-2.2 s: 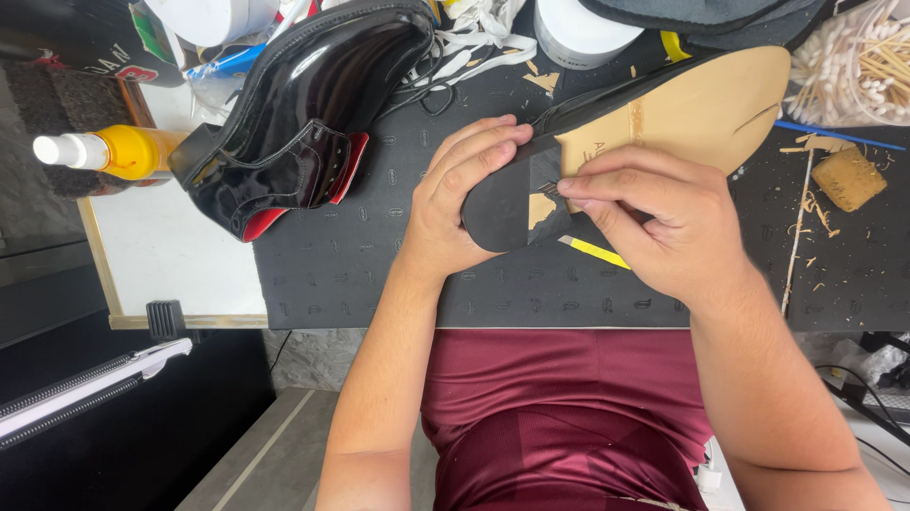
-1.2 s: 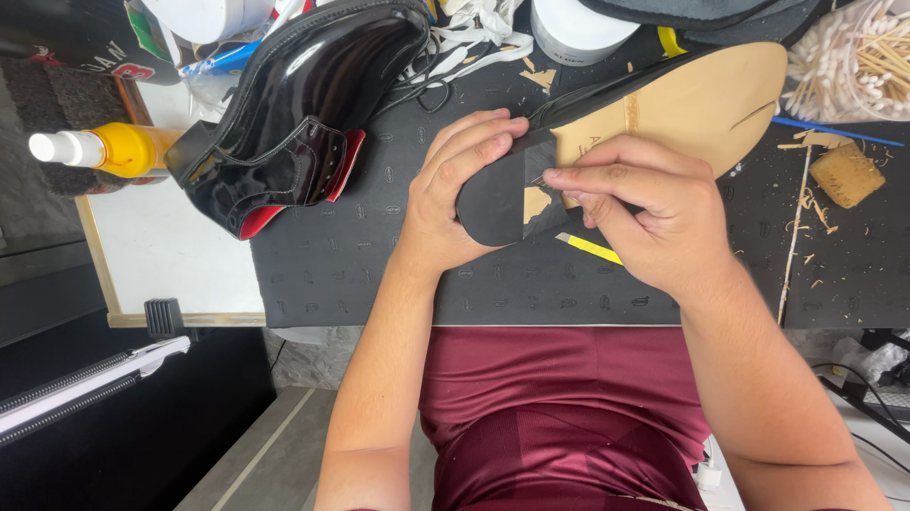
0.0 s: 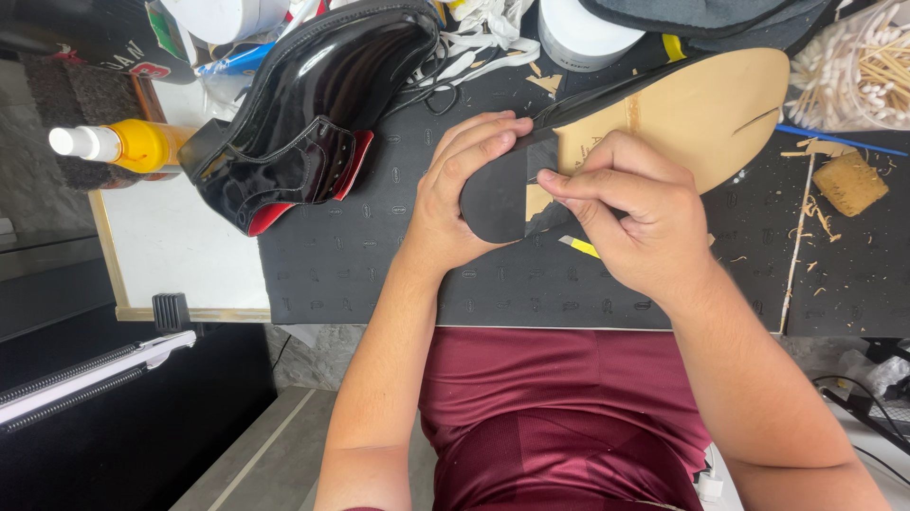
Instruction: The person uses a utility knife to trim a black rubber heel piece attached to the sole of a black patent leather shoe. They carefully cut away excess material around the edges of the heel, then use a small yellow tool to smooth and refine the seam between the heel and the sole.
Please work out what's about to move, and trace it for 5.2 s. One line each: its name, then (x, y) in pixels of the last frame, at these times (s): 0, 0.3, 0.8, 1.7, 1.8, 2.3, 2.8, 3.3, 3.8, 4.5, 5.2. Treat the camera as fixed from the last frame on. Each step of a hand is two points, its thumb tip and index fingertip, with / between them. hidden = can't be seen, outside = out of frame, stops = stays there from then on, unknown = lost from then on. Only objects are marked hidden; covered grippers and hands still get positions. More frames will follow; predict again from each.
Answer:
black patent shoe with tan sole: (626, 135) (623, 141) (621, 137) (628, 136) (629, 137) (625, 136) (624, 133) (626, 142) (620, 130) (411, 34) (578, 30)
bare metal utility blade: (542, 183) (545, 190) (545, 186) (555, 186) (551, 186) (546, 177) (551, 180) (548, 195) (679, 205) (729, 187) hidden
small yellow-handled blade: (583, 247) (583, 247) (583, 247) (583, 247) (583, 247) (583, 247) (583, 247) (583, 247) (583, 247) (613, 261) (602, 254)
left hand: (546, 221)/(513, 138) (546, 216)/(517, 144) (542, 212)/(514, 138) (548, 215)/(517, 136) (547, 214)/(515, 135) (547, 216)/(517, 135) (548, 215)/(512, 131) (541, 252)/(513, 156) (538, 208)/(517, 132) (526, 237)/(463, 128) (571, 181)/(526, 49)
right hand: (560, 196)/(550, 183) (563, 204)/(563, 199) (561, 199)/(568, 199) (579, 194)/(571, 173) (574, 198)/(566, 180) (564, 199)/(562, 189) (563, 206)/(568, 199) (566, 215)/(566, 201) (684, 221)/(694, 213) (609, 278)/(618, 263) (688, 141)/(709, 123)

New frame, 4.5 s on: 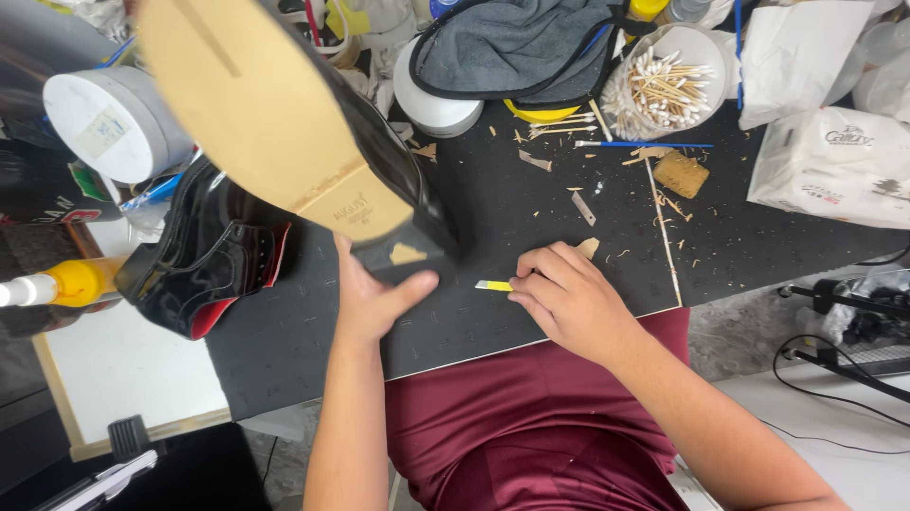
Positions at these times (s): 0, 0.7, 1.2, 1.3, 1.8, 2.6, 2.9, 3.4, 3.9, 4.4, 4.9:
black patent shoe with tan sole: (299, 135) (429, 111) (409, 105) (410, 104) (400, 99) (410, 97) (412, 99) (416, 95) (418, 96) (419, 96) (410, 94)
bare metal utility blade: (535, 160) (535, 160) (534, 156) (531, 155) (535, 154) (537, 144) (535, 151) (499, 174) (440, 180) (445, 186) (435, 179)
left hand: (431, 279)/(365, 198) (458, 226)/(394, 131) (452, 218)/(391, 130) (451, 219)/(389, 128) (453, 220)/(394, 132) (456, 218)/(398, 134) (456, 217)/(400, 135) (443, 207)/(384, 117) (448, 206)/(377, 115) (445, 206)/(375, 112) (438, 199)/(373, 111)
right hand: (512, 301)/(514, 286) (541, 177)/(550, 162) (537, 166)/(550, 155) (535, 164)/(549, 152) (537, 167)/(553, 148) (541, 158)/(554, 137) (541, 153)/(547, 142) (520, 184)/(520, 174) (451, 175)/(437, 168) (464, 178)/(439, 174) (444, 174)/(422, 165)

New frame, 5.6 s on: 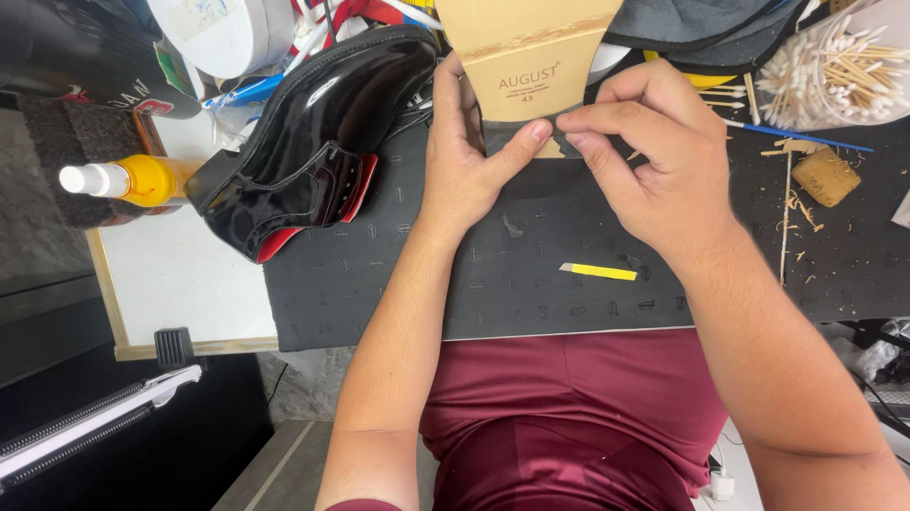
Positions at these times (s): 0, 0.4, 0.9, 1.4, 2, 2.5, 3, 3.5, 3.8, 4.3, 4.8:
black patent shoe with tan sole: (529, 43) (533, 37) (541, 42) (466, 27) (540, 41) (574, 50) (571, 49) (574, 48) (568, 48) (592, 56) (599, 58)
bare metal utility blade: (560, 133) (563, 127) (568, 130) (571, 136) (575, 143) (595, 144) (582, 150) (577, 157) (569, 156) (583, 168) (582, 170)
left hand: (547, 125)/(485, 39) (538, 136)/(486, 41) (558, 130)/(497, 38) (506, 100)/(467, 47) (557, 137)/(518, 61) (545, 131)/(500, 45) (538, 127)/(500, 40) (515, 132)/(501, 48) (524, 112)/(505, 44) (538, 119)/(516, 42) (541, 118)/(521, 43)
right hand: (561, 125)/(561, 114) (580, 123)/(571, 120) (580, 131)/(578, 120) (615, 258)/(622, 230) (599, 161)/(604, 130) (620, 152)/(621, 130) (600, 160)/(594, 139) (596, 163)/(588, 141) (587, 167)/(577, 146) (609, 171)/(591, 152) (602, 174)/(591, 157)

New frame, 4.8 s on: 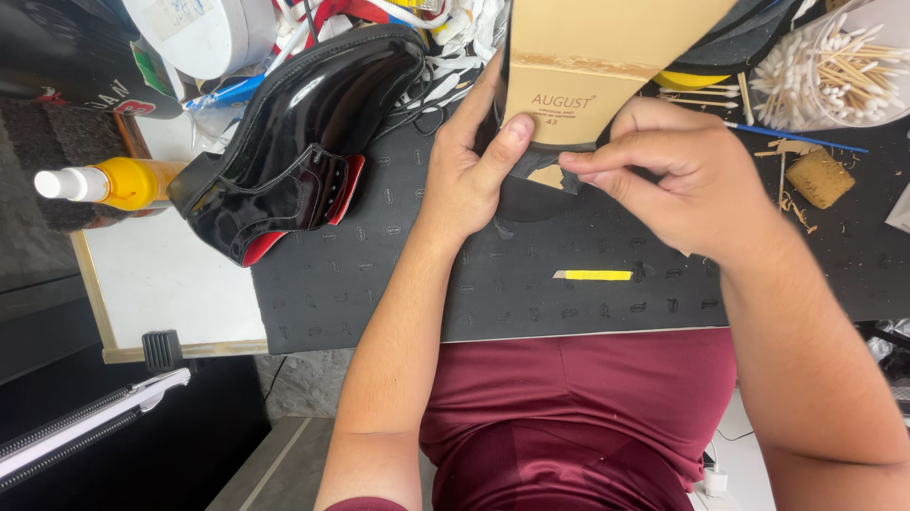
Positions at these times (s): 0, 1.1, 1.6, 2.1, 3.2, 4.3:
black patent shoe with tan sole: (583, 62) (571, 58) (565, 53) (578, 62) (588, 66) (576, 60)
bare metal utility blade: (569, 173) (643, 121) stops
small yellow-handled blade: (594, 274) (587, 277) (584, 274) (565, 162) (573, 164) (598, 164)
right hand: (588, 179)/(576, 162) (612, 285)/(613, 270) (608, 277)/(589, 261) (580, 172)/(568, 154) (596, 179)/(577, 163) (586, 170)/(582, 159)

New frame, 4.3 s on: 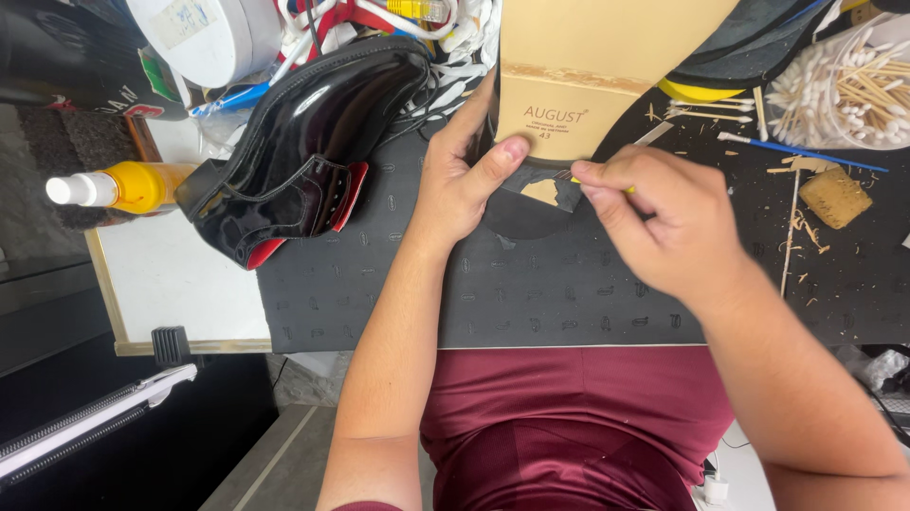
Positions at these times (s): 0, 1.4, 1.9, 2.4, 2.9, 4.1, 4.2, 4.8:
black patent shoe with tan sole: (580, 77) (233, 361) (489, 253) (581, 214) (586, 182) (576, 153) stops
small yellow-handled blade: (597, 186) (302, 409) (471, 247) (546, 203) (523, 177) (510, 150) (511, 150) (503, 155)
left hand: (524, 145)/(503, 64) (184, 439)/(157, 402) (421, 200)/(421, 204) (456, 192)/(485, 160) (449, 175)/(478, 130) (441, 149)/(472, 98) stops
right hand: (588, 186)/(584, 176) (310, 410)/(302, 401) (482, 254)/(471, 242) (546, 207)/(533, 193) (538, 175)/(523, 171) (530, 158)/(529, 152) (530, 157)/(532, 151) (519, 161)/(510, 156)

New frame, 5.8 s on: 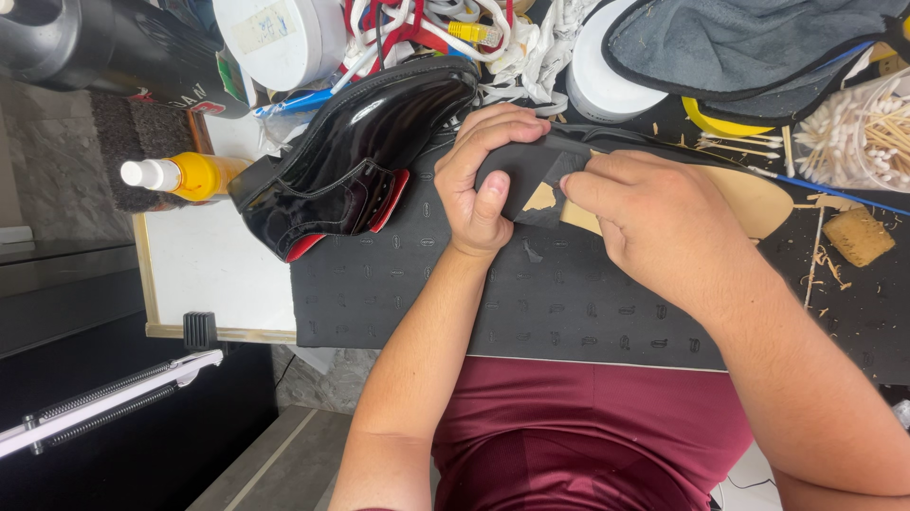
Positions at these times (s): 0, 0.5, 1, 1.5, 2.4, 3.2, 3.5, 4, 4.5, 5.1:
right hand: (604, 206)/(567, 185) (582, 197)/(577, 185) (580, 190)/(571, 186) (601, 207)/(569, 187) (590, 195)/(578, 186) (586, 192)/(580, 189) (591, 196)/(565, 185) (583, 202)/(566, 192) (591, 214)/(568, 202) (600, 215)/(593, 212)

